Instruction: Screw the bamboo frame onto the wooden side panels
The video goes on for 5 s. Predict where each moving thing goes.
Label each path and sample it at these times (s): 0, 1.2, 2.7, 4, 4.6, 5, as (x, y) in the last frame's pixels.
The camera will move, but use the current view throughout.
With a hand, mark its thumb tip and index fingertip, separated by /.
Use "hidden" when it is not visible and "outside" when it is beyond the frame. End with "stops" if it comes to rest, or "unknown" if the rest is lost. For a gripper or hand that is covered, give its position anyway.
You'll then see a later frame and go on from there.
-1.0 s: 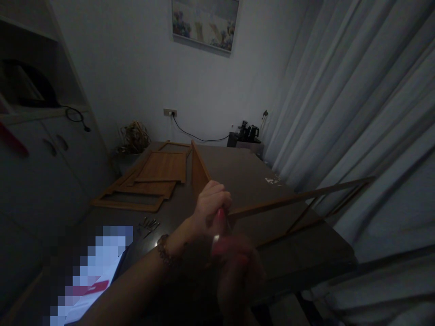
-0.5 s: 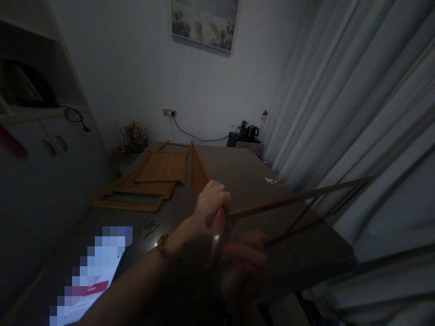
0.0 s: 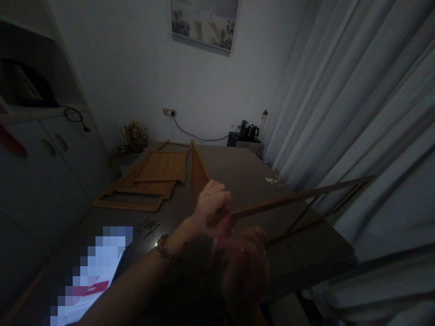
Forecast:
metal hex key: (231, 227) (258, 232) hidden hidden hidden hidden
left hand: (233, 215)/(224, 214) (230, 209)/(224, 214) (229, 210)/(224, 214) (226, 217)/(223, 214) stops
right hand: (240, 251)/(220, 245) (266, 265)/(248, 253) (247, 243)/(248, 233) (228, 220)/(231, 222) stops

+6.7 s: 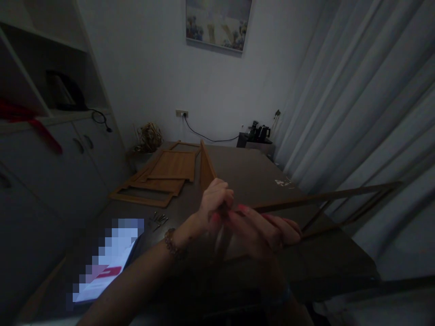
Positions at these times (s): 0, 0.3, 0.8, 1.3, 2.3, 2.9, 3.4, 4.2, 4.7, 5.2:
bamboo frame: (315, 198) (313, 198) (311, 197) (308, 199) stops
left hand: (219, 221)/(227, 210) (219, 221)/(227, 211) (219, 222)/(227, 211) (219, 221)/(227, 211) (225, 219)/(227, 212) (226, 213)/(228, 212) (213, 225)/(227, 211) (217, 222)/(227, 211) (217, 221)/(227, 211) (223, 214)/(229, 211)
right hand: (225, 220)/(231, 215) (227, 216)/(234, 216) (227, 215)/(234, 217) (226, 216)/(237, 217) (228, 221)/(229, 219) (230, 220)/(235, 222) (224, 215)/(235, 216) (224, 219)/(232, 215) (229, 212)/(235, 217) (239, 226)/(244, 226)

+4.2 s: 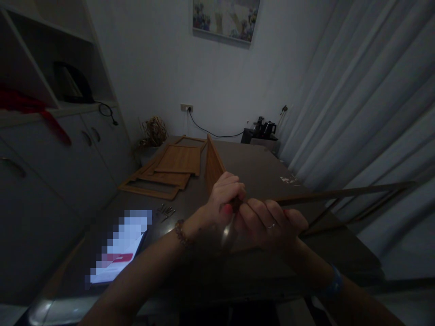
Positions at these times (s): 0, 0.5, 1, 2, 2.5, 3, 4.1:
left hand: (230, 214)/(237, 205) (230, 213)/(237, 205) (236, 207)/(239, 205) stops
right hand: (234, 212)/(242, 208) (240, 205)/(245, 210) (249, 219)/(254, 220) (254, 204)/(252, 199) (240, 251)/(240, 259) (222, 256)/(226, 260) (228, 259)/(226, 264)

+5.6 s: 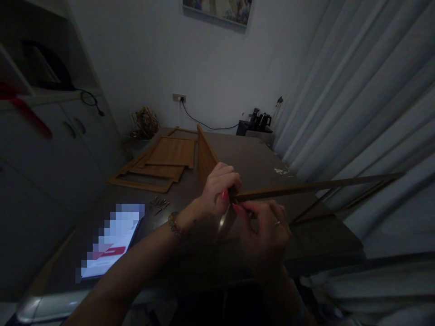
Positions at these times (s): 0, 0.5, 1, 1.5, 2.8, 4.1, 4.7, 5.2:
bamboo frame: (315, 187) (314, 186) (313, 185) (315, 187) (327, 185) (319, 183) stops
metal hex key: hidden hidden hidden hidden hidden (237, 204) (238, 206) (241, 214)
right hand: (237, 203)/(240, 210) (234, 197)/(255, 196) (245, 197)/(262, 182) (232, 194)/(249, 188) (236, 209)/(232, 205) (244, 230)/(236, 229) (249, 231)/(244, 226) (239, 229)/(247, 227)

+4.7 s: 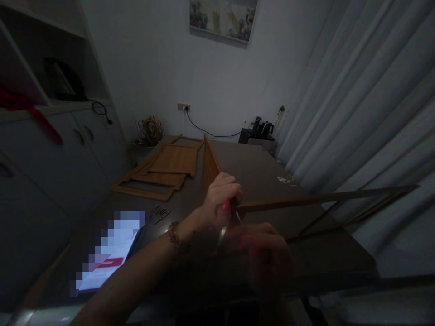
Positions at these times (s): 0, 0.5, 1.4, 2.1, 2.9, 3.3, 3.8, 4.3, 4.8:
metal hex key: (239, 219) (242, 227) (240, 221) stops
right hand: (251, 247)/(245, 242) (240, 244)/(249, 242) (245, 266)/(234, 246) (247, 237)/(243, 230) (243, 233)/(253, 251) (246, 235)/(249, 238) (239, 256)/(234, 244) (251, 235)/(250, 225) (256, 235)/(260, 218)

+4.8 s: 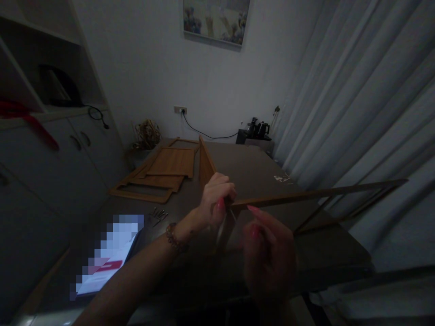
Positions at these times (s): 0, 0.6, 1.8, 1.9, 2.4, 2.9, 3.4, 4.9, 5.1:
right hand: (249, 231)/(250, 214) (244, 243)/(236, 237) (265, 244)/(258, 240) (276, 242)/(268, 238) (274, 234)/(265, 232) (241, 231)/(241, 234) (241, 231)/(240, 233) (244, 233)/(247, 215) (240, 235)/(234, 232)

